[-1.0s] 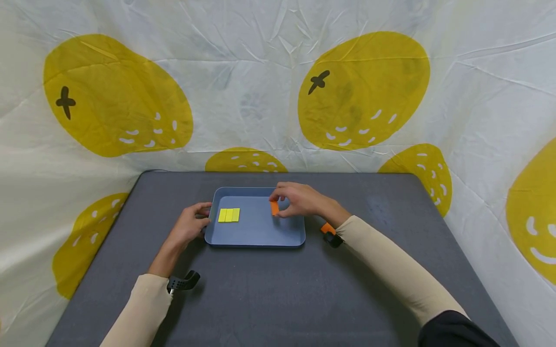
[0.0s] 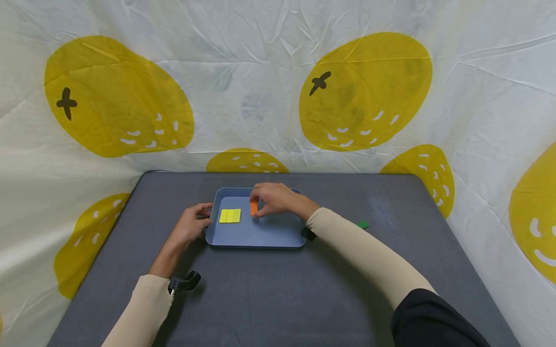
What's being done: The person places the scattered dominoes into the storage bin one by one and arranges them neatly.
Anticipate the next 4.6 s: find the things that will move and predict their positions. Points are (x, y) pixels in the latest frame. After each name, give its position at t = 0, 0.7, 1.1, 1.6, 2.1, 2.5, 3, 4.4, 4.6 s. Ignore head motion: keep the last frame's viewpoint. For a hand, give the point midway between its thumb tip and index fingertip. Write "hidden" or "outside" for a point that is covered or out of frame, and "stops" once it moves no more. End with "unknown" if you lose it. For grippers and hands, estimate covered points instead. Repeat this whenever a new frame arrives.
orange domino: (254, 208) (245, 212) stops
right hand: (257, 211) (249, 215) (248, 216) (247, 218) (252, 212) (262, 210) (280, 210) (331, 225) (337, 229)

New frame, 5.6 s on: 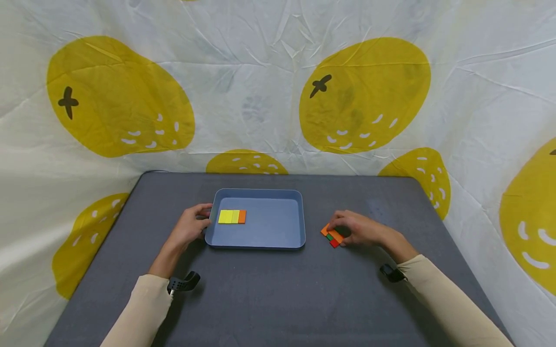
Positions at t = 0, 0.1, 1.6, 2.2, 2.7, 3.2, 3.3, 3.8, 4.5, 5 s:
orange domino: (336, 236) (335, 236) (310, 221) (293, 215) (277, 211) (265, 208) (264, 208) (257, 211) (251, 215) (249, 216)
right hand: (340, 239) (339, 239) (315, 224) (298, 219) (282, 214) (270, 211) (268, 211) (261, 213) (255, 218) (253, 219)

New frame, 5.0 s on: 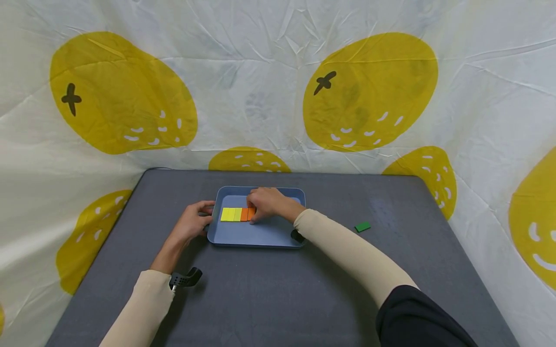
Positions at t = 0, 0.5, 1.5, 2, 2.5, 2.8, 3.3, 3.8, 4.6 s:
right hand: (255, 217) (255, 216) (275, 207) (295, 210) (314, 211) (321, 215) (334, 221) (339, 225) (336, 227)

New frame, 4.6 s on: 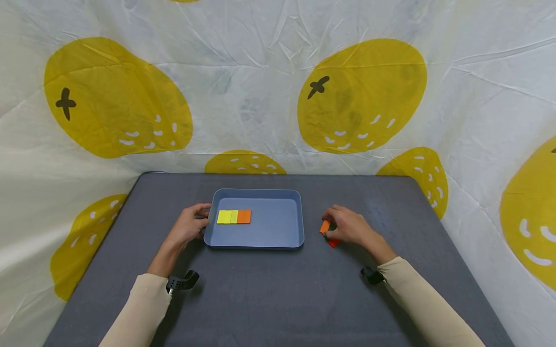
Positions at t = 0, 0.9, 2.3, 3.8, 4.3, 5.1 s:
orange domino: (325, 227) (323, 226) (304, 213) (265, 208) (257, 212) (254, 215)
right hand: (330, 228) (329, 229) (308, 215) (269, 211) (261, 215) (258, 218)

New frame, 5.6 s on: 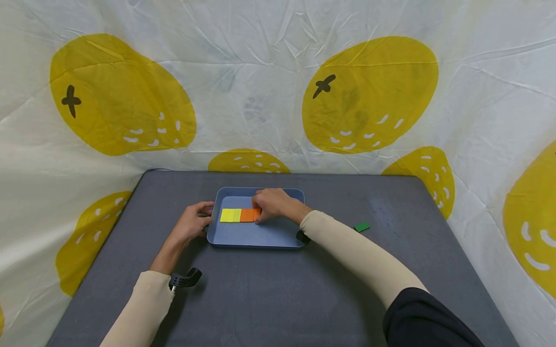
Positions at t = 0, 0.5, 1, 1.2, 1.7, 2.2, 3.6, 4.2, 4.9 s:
right hand: (261, 217) (263, 216) (273, 214) (279, 214) (298, 214) (316, 216) (343, 232) (341, 237) (341, 236)

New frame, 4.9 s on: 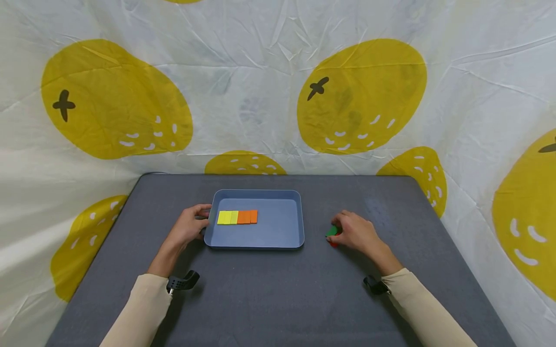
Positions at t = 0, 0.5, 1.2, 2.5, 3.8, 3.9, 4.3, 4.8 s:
green domino: (332, 231) (331, 231) (330, 230) (311, 217) (279, 210) (277, 211) (270, 212) (264, 213)
right hand: (337, 233) (337, 234) (335, 232) (315, 219) (283, 213) (281, 213) (274, 214) (268, 214)

